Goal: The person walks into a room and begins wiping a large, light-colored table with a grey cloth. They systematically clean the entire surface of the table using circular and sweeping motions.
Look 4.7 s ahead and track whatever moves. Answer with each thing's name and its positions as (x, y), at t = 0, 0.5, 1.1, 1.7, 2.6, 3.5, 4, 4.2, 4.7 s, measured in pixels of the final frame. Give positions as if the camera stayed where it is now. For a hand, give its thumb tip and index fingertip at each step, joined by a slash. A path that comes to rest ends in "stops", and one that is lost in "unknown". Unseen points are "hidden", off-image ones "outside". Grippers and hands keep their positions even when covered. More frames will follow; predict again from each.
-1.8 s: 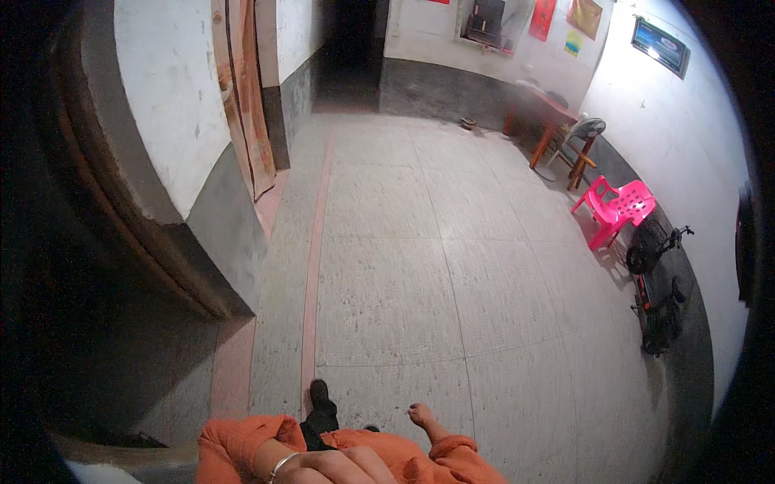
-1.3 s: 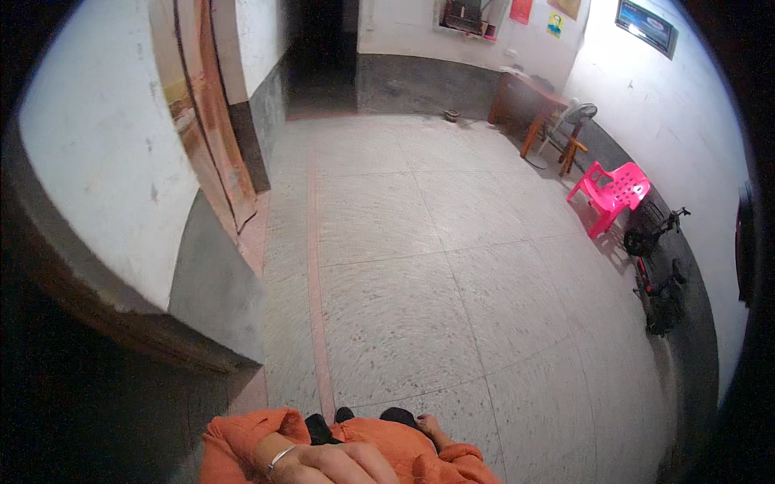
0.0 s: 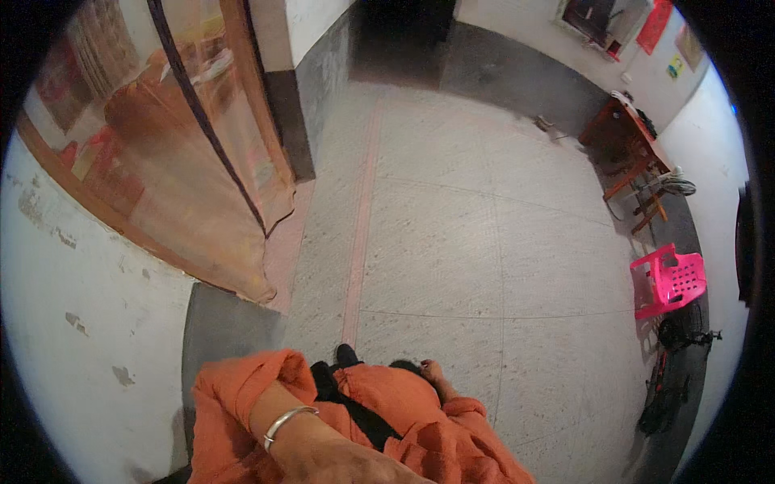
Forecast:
pinkish mesh door curtain with dark center seam: (182, 133) (182, 133) (182, 133) (179, 134) (225, 134) hidden hidden hidden hidden
left hand: outside (337, 186)/(350, 175) (244, 113)/(246, 109) (200, 149)/(205, 148) (155, 213)/(160, 208) (132, 175)/(133, 171) (137, 147)/(140, 145) (134, 150)/(137, 148) (115, 151)/(117, 149)
right hand: (418, 366)/(420, 363) (408, 309)/(410, 307) (320, 192)/(318, 194) (234, 161)/(231, 165) (219, 82)/(216, 83) (244, 130)/(245, 135) (215, 120)/(215, 122) (197, 116)/(197, 118) (163, 129)/(163, 130)

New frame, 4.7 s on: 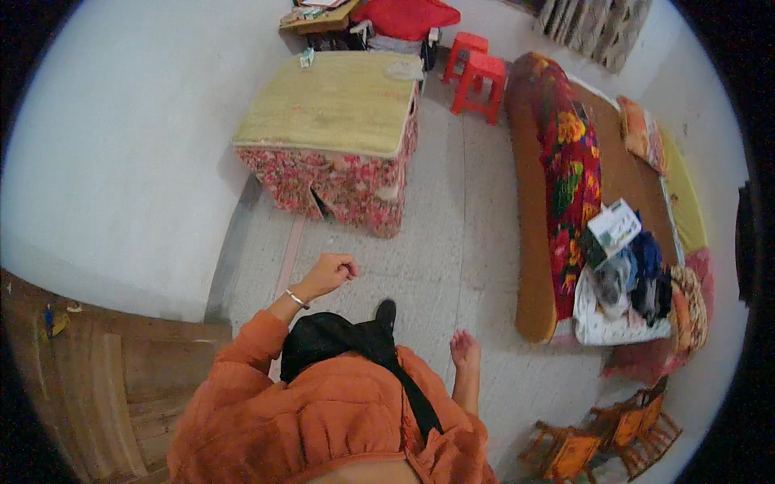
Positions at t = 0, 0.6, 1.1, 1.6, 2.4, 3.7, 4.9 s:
grey cloth: (404, 70) (404, 70) (404, 70) (404, 70) (398, 54) (368, 87) (374, 105)
small green and white box: (308, 57) (308, 57) (308, 57) (308, 57) (308, 57) (308, 57) (331, 40)
left hand: (343, 269)/(353, 273) (426, 166)/(431, 167) (428, 134)/(426, 131) (414, 85)/(409, 77) (397, 47)/(393, 50) (414, 97)/(386, 99) (424, 108)/(392, 112)
right hand: (466, 331)/(463, 331) (513, 269)/(510, 269) (525, 187)/(526, 189) (513, 141)/(513, 142) (488, 90)/(487, 90) (399, 80)/(387, 78) (337, 39)/(332, 39)

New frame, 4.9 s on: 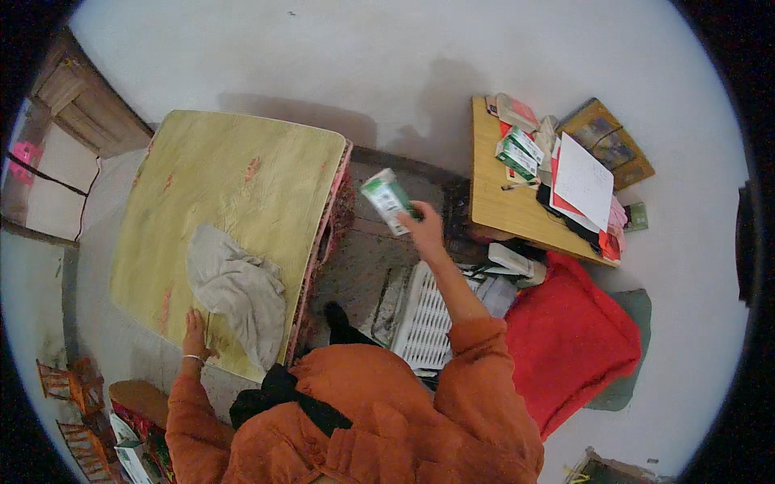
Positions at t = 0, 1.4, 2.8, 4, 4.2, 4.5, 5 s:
grey cloth: (239, 288) (239, 288) (275, 242) (274, 258) (256, 238) (253, 290) (250, 293)
small green and white box: (390, 201) (508, 190) (508, 190) (508, 190) (508, 190) hidden hidden
left hand: (217, 357)/(196, 311) (215, 355)/(194, 309) (229, 355)/(208, 315) (233, 351)/(210, 315) (233, 351)/(209, 315) (250, 357)/(217, 349) (284, 358)/(257, 379)
right hand: (400, 216)/(411, 204) (423, 215)/(434, 194) (289, 286)/(280, 265) (281, 271)/(268, 255) (240, 269)/(228, 252) (274, 302)/(254, 300) (258, 323)/(239, 320)

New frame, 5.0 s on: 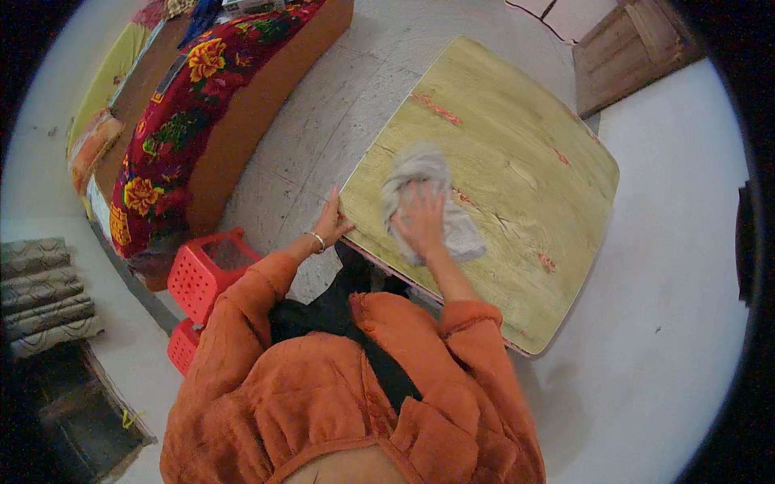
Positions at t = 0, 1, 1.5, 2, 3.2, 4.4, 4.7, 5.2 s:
grey cloth: (426, 208) (435, 197) (429, 213) (394, 234) (481, 207) (517, 280) (461, 253) (489, 248)
left hand: (351, 226)/(336, 187) (344, 223)/(346, 193) (348, 224)/(349, 199) (324, 237)/(330, 224) (366, 176)/(354, 180) stops
right hand: (400, 219)/(408, 198) (402, 194)/(409, 173) (402, 214)/(403, 191) (382, 244)/(377, 218) (469, 199)/(482, 180) (520, 272)/(532, 268) (450, 264)/(460, 248) (466, 252)/(490, 240)

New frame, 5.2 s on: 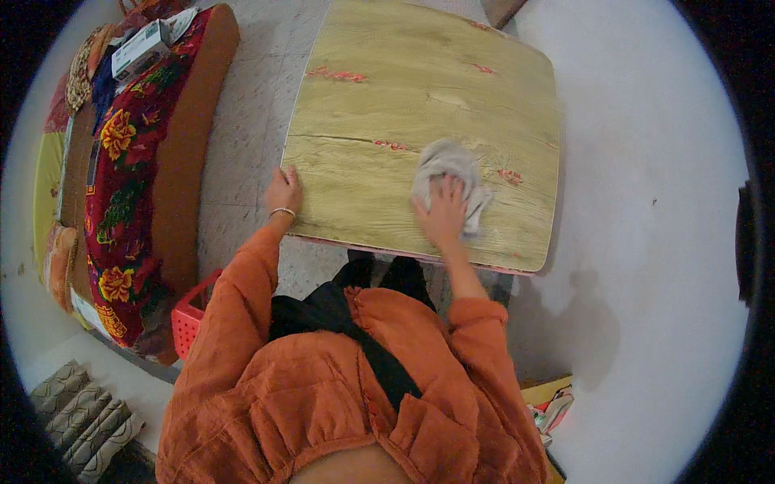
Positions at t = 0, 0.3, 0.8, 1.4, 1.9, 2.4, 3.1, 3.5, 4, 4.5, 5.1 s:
grey cloth: (449, 185) (503, 231) (520, 243) (530, 212) (494, 206) (502, 201) (422, 138) (390, 171) (374, 185) (367, 179) (357, 168)
left hand: (292, 167)/(284, 176) (291, 166)/(281, 174) (316, 188)/(279, 166) (332, 192)/(278, 167) (332, 193)/(277, 169) (341, 191)/(284, 168) (331, 186)/(288, 163) (388, 178)/(374, 149) (366, 192)/(367, 168) (371, 198)/(372, 179) (367, 178)/(368, 152)
right hand: (423, 199)/(443, 178) (489, 225)/(511, 217) (510, 237)/(528, 228) (526, 195)/(544, 190) (478, 223)/(482, 199) (518, 176)/(528, 166) (455, 211)/(440, 181) (522, 156)/(537, 146) (526, 166)/(544, 157) (528, 168)/(546, 158) (531, 170)/(548, 160)

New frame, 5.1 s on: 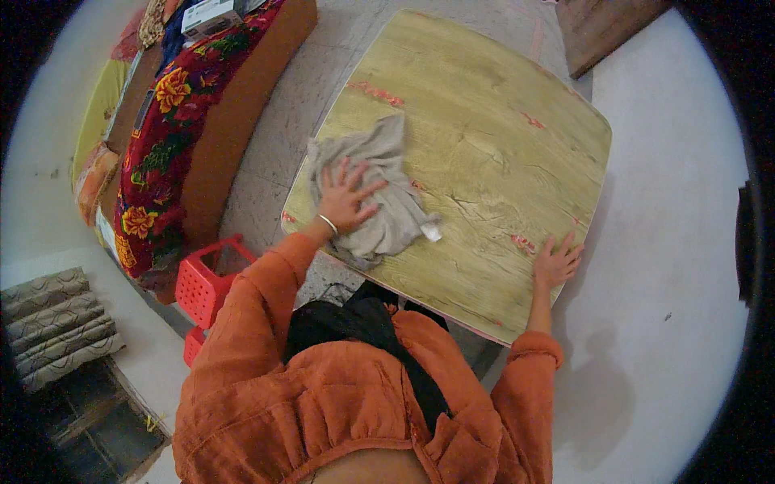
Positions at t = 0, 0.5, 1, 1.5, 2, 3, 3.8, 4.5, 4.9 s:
grey cloth: (367, 194) (361, 182) (354, 159) (346, 163) (352, 196) (432, 220) (449, 230) (533, 215) (518, 282)
left hand: (377, 205)/(384, 180) (375, 201)/(384, 175) (362, 176)/(366, 147) (361, 144)/(360, 115) (375, 228)/(383, 192) (465, 233)/(479, 204) (384, 182)/(374, 155) (365, 178)/(345, 157) (366, 178)/(346, 157)
right hand: (551, 239)/(573, 233) (551, 238)/(572, 232) (551, 237)/(573, 230) (551, 239)/(572, 232) (550, 235)/(572, 229) (545, 232)/(568, 228) (472, 230)/(498, 205) (530, 207)/(548, 194) (512, 299)/(529, 283)

